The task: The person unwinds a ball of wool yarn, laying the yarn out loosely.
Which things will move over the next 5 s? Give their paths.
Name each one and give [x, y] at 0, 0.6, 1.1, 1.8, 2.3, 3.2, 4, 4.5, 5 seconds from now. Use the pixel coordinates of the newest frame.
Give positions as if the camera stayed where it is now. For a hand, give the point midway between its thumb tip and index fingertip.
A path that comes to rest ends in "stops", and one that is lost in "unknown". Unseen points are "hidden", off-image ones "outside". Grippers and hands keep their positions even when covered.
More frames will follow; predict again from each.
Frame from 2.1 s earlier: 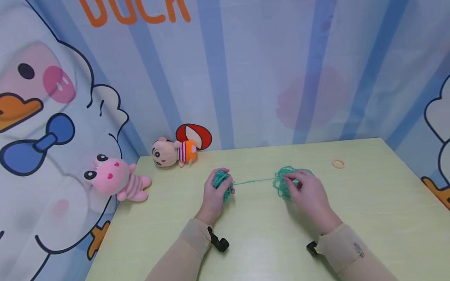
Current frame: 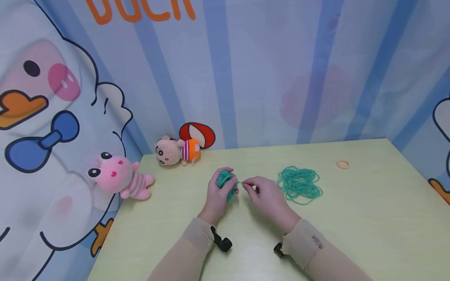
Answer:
right hand: [241, 181] [280, 174] [309, 176] [303, 177] [247, 182] [277, 175] [313, 181] [303, 177] [243, 186]

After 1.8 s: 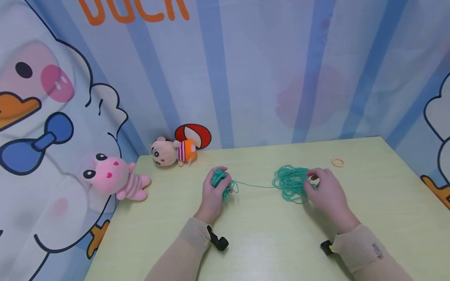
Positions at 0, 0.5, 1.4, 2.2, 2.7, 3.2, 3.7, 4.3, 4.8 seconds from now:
right hand: [298, 176] [244, 181] [272, 174] [308, 180] [298, 175] [239, 186] [244, 186] [290, 175] [313, 181]

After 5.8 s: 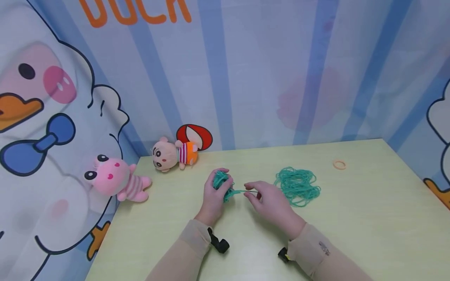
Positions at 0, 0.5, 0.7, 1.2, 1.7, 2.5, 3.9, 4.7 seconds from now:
right hand: [243, 187] [256, 185] [269, 181] [302, 177] [310, 182] [241, 187] [314, 187] [244, 186]

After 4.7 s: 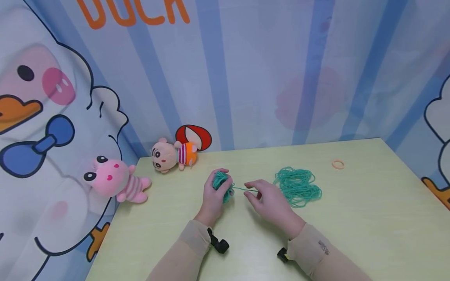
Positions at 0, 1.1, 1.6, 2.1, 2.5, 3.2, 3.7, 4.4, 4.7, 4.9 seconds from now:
loose green yarn: [297, 186] [293, 185] [296, 186] [295, 186] [295, 186] [287, 173] [291, 172] [290, 170] [287, 173] [287, 173]
right hand: [243, 186] [292, 176] [311, 180] [300, 181] [291, 190] [283, 177] [252, 179] [259, 178] [283, 175] [296, 174]

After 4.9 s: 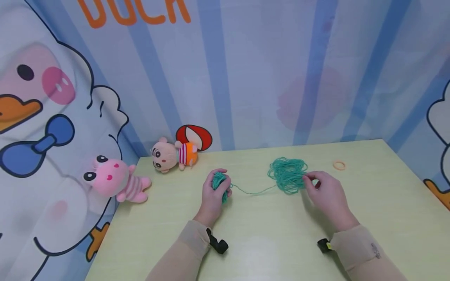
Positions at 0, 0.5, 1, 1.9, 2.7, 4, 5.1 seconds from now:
right hand: [297, 175] [308, 183] [247, 183] [245, 185] [302, 177] [241, 186] [295, 175]

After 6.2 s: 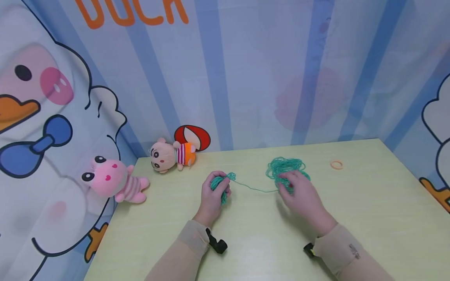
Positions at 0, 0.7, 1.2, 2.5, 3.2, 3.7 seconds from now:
right hand: [274, 177] [238, 184] [260, 181] [297, 173] [314, 178] [303, 186]

